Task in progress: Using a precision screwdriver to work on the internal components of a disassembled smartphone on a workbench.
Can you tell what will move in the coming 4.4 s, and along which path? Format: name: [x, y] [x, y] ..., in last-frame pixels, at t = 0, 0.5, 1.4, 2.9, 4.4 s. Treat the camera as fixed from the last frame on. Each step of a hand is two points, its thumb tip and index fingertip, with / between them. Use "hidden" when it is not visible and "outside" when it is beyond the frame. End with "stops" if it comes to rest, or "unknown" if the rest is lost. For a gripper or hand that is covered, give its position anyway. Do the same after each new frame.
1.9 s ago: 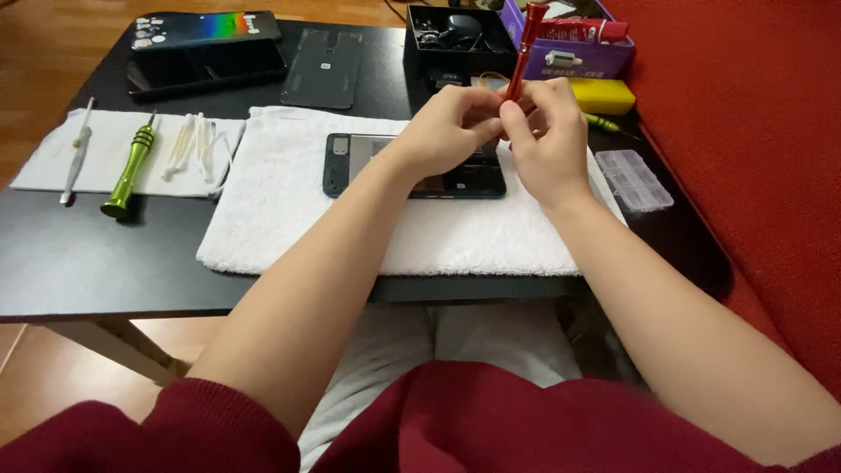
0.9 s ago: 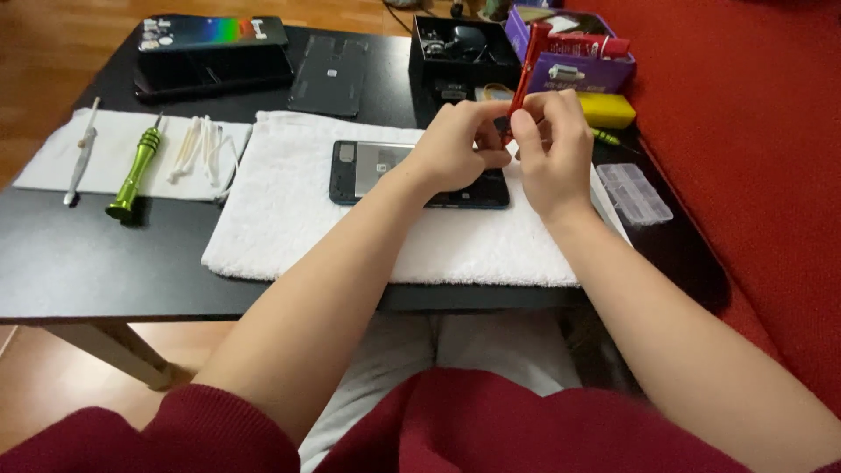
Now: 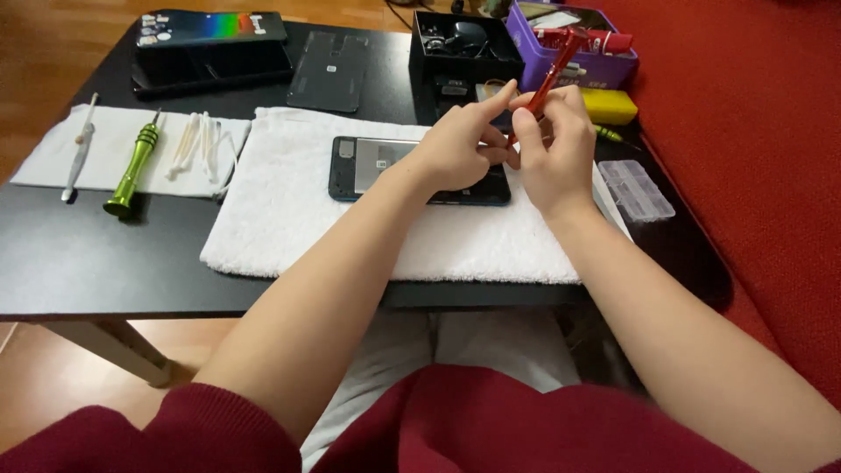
red precision screwdriver: [547, 84] [534, 82] [526, 78] [520, 78] [530, 82]
left hand: [503, 152]/[520, 78] [516, 154]/[521, 95] [507, 144]/[522, 113] [504, 145]/[505, 131] [511, 153]/[525, 121]
right hand: [522, 110]/[510, 107] [503, 112]/[514, 121] [527, 102]/[523, 111] [530, 101]/[519, 111] [516, 108]/[508, 108]

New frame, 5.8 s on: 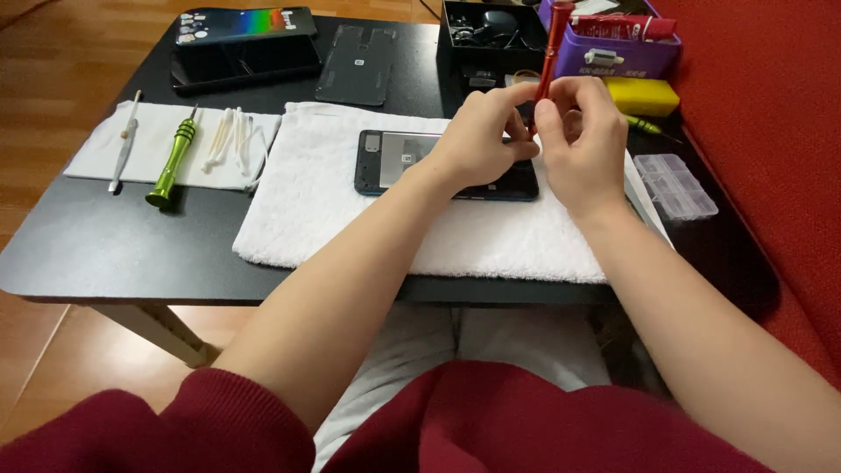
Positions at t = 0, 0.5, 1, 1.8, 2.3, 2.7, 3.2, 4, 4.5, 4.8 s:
red precision screwdriver: [548, 68] [561, 74] [577, 76] [568, 73] [571, 79] [565, 76] [569, 78] [579, 77] [566, 75] [566, 77]
left hand: [534, 152]/[555, 102] [529, 150]/[548, 77] [538, 147]/[553, 84] [539, 144]/[559, 78] [536, 153]/[559, 86] [536, 148]/[555, 83] [533, 151]/[558, 73] [532, 150]/[550, 51] stops
right hand: [546, 102]/[546, 99] [541, 103]/[556, 115] [542, 106]/[561, 112] [551, 95]/[554, 105] [545, 96]/[567, 115] [534, 102]/[558, 114] [555, 106]/[541, 105] [557, 104]/[546, 101] [557, 101]/[556, 109] [556, 105]/[550, 105]

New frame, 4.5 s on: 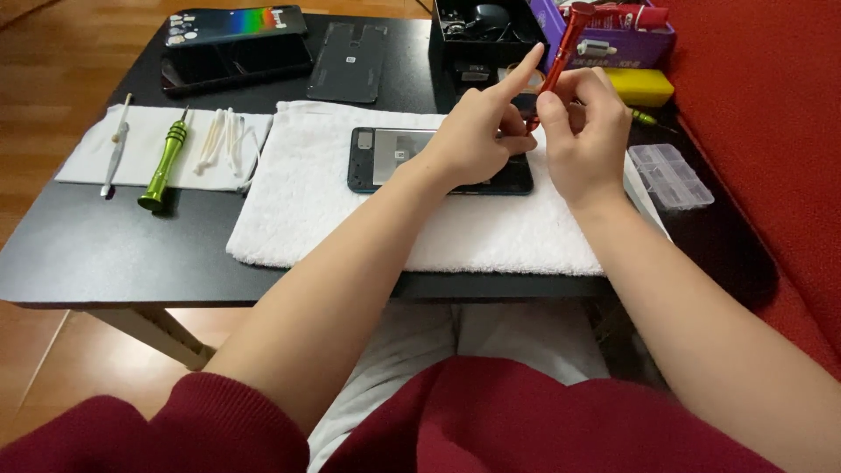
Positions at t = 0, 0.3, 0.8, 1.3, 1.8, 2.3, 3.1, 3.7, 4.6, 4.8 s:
red precision screwdriver: [556, 68] [556, 70] [556, 71] [549, 72] [555, 74] [568, 81] [610, 108] [625, 132] [714, 158] [696, 164]
left hand: [526, 144]/[542, 46] [526, 144]/[543, 47] [516, 141]/[557, 62] [529, 137]/[548, 70] [531, 136]/[557, 59] [530, 146]/[542, 98] [503, 133]/[548, 122] [499, 130]/[544, 127] [492, 131]/[538, 127] [494, 131]/[537, 127]
right hand: [548, 94]/[547, 102] [547, 99]/[541, 99] [547, 98]/[545, 100] [533, 98]/[549, 105] [527, 94]/[550, 113] [524, 97]/[554, 114] [565, 104]/[588, 134] [630, 56]/[598, 95] [676, 149]/[695, 146] [644, 158]/[686, 158]

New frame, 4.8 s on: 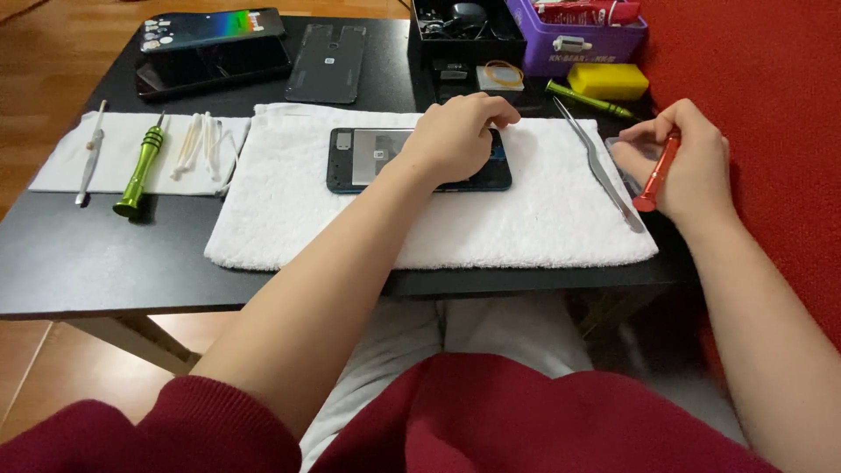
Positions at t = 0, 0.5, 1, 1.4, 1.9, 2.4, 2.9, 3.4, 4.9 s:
red precision screwdriver: [669, 154] [643, 148] [663, 141] [692, 135] [689, 139] stops
left hand: [472, 127]/[515, 122] [460, 133]/[511, 117] [458, 125]/[506, 107] [524, 124]/[555, 127] [605, 151]/[625, 150] [602, 154]/[628, 141] [620, 148]/[635, 151] [613, 147]/[639, 135] [613, 144]/[627, 146]
right hand: [620, 150]/[660, 149] [616, 152]/[649, 147] [655, 135]/[667, 138] [656, 135]/[678, 125] [647, 132]/[674, 127] [656, 134]/[677, 128] stops

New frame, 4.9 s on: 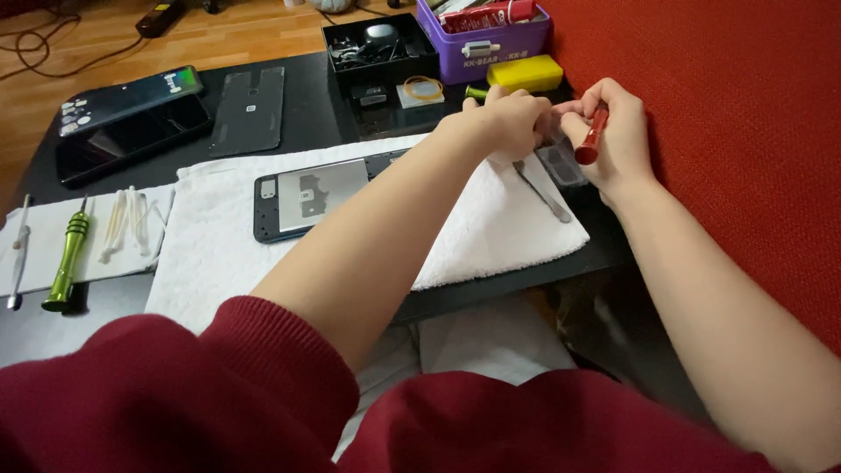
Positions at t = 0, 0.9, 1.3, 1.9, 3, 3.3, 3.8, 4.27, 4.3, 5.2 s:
red precision screwdriver: [598, 125] [597, 126] [598, 123] [600, 123] [542, 139] [536, 140] [581, 83] [498, 114] [500, 114] [509, 108]
clear plastic compartment box: [562, 159] [566, 159] [565, 158] [567, 160] hidden hidden [488, 187] stops
left hand: [532, 138]/[547, 137] [535, 132]/[534, 143] [525, 139]/[537, 144] [549, 133]/[535, 138] [446, 141]/[449, 135] [421, 136]/[438, 136] [420, 131]/[435, 133] [419, 134]/[429, 121] [418, 134]/[428, 120] [418, 130]/[433, 127]
right hand: [571, 121]/[584, 118] [570, 119]/[583, 118] [572, 120]/[583, 117] [571, 121]/[585, 117] [538, 148]/[542, 133] [542, 138]/[542, 134] [529, 29]/[514, 38] [466, 96]/[467, 115] [467, 97]/[468, 112] [477, 98]/[473, 110]

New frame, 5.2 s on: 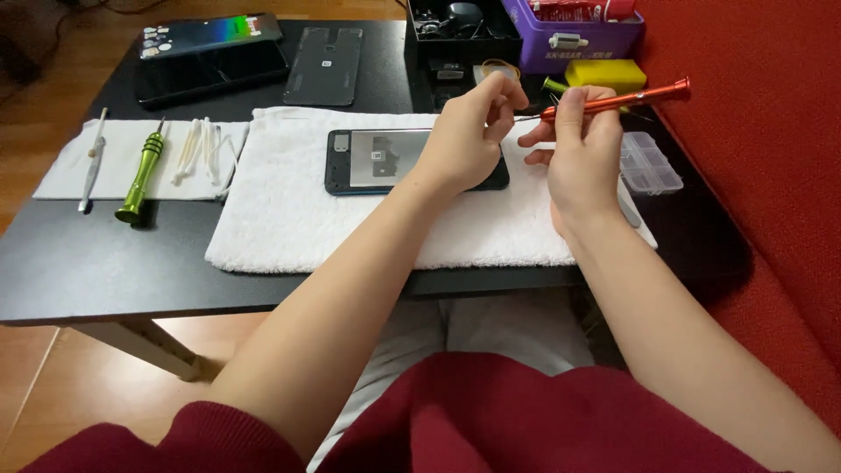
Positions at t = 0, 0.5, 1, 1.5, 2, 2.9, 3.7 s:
red precision screwdriver: [605, 104] [591, 74] [524, 70] [533, 77] [535, 85] [523, 87] [531, 82]
left hand: [503, 112]/[519, 112] [504, 123]/[520, 112] [489, 148]/[500, 137] [493, 143]/[496, 144] [478, 156]/[501, 145] [493, 152]/[491, 158] [512, 150]/[486, 158]
right hand: [575, 88]/[565, 101] [558, 71]/[560, 84] [500, 104]/[505, 106] [503, 110]/[508, 117] [507, 122]/[509, 128] [498, 104]/[503, 110] [505, 114]/[524, 121]

